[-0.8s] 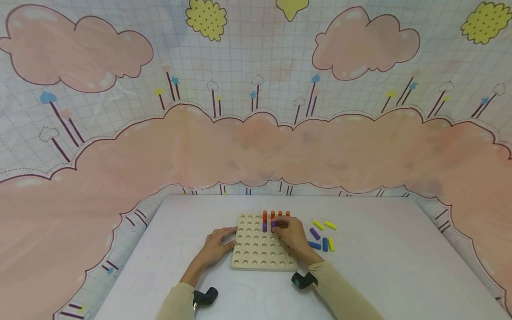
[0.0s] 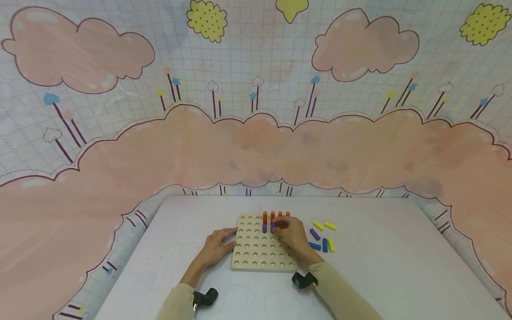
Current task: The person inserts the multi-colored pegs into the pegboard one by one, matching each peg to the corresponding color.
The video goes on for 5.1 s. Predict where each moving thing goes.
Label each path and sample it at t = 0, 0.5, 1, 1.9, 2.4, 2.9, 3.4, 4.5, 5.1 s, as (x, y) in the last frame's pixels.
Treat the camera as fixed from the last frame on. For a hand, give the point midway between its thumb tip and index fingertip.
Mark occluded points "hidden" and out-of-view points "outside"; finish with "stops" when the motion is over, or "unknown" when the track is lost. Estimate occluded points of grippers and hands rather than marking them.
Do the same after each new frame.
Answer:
purple peg: (314, 235) (314, 235) (314, 235) (314, 235) (314, 232) (315, 229) (318, 226) (298, 223) (282, 226)
right hand: (268, 226) (279, 218) (297, 222) (312, 234) (312, 238) (314, 233) (316, 225) (293, 222) (277, 224)

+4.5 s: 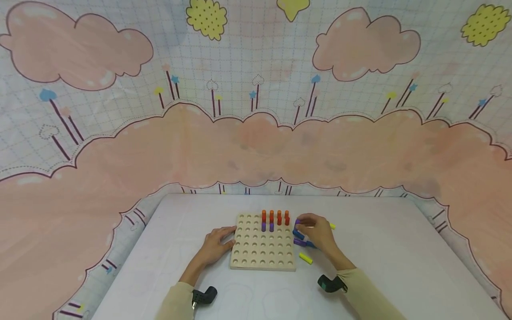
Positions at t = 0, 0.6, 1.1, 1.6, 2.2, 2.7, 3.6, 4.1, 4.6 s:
purple peg: (297, 224) (281, 226) stops
purple peg: (299, 243) (299, 243) (299, 243) (299, 243) (299, 243) (299, 243) (297, 244) (298, 238) (307, 232)
right hand: (291, 222) (276, 225) (274, 226) (274, 225) (279, 221) (297, 223) (296, 245) (298, 240) (304, 228)

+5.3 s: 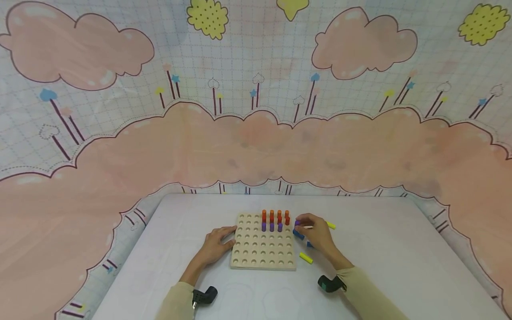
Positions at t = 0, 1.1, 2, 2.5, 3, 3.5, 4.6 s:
yellow peg: (331, 225) (331, 225) (331, 225) (331, 225) (328, 221) (327, 215) (281, 224)
right hand: (291, 223) (282, 222) (309, 214) (324, 216) (322, 222) (320, 217) (277, 224)

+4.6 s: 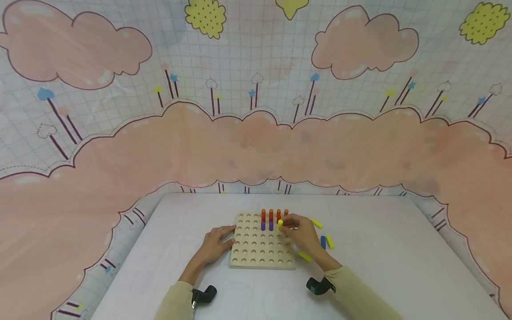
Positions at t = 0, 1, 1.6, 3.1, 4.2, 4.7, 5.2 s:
yellow peg: (279, 225) (263, 232) stops
yellow peg: (317, 224) (317, 224) (317, 224) (316, 224) (308, 218) (291, 223) (275, 229)
right hand: (275, 225) (258, 233) (269, 227) (312, 225) (304, 219) (286, 223) (270, 231)

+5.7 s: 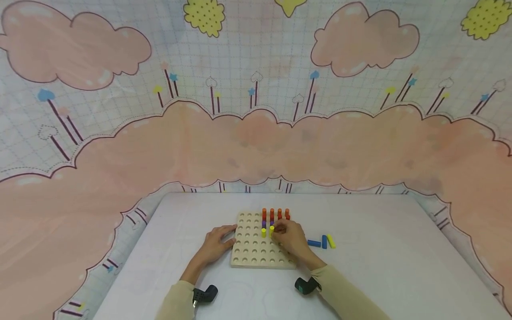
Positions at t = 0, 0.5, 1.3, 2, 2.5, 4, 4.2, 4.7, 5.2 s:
yellow peg: (331, 241) (331, 241) (331, 241) (331, 241) (331, 239) (285, 232) (283, 231) stops
right hand: (267, 232) (268, 233) (308, 228) (326, 237) (325, 239) (280, 230) (278, 231) (276, 232) (293, 239)

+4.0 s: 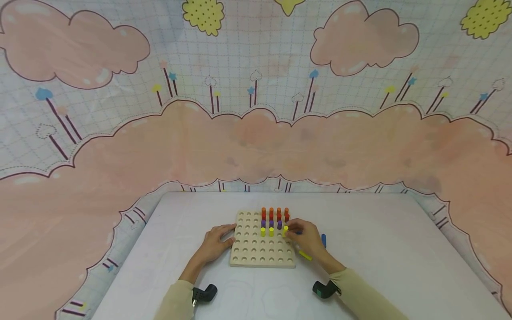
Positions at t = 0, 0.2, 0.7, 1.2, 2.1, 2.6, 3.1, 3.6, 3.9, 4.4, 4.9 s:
yellow peg: (305, 255) (305, 255) (305, 255) (305, 255) (304, 250) (301, 234) (291, 231) stops
right hand: (280, 230) (277, 230) (276, 231) (293, 238) (297, 251) (296, 235) (287, 229) (284, 231) (285, 231) (308, 229) (318, 235)

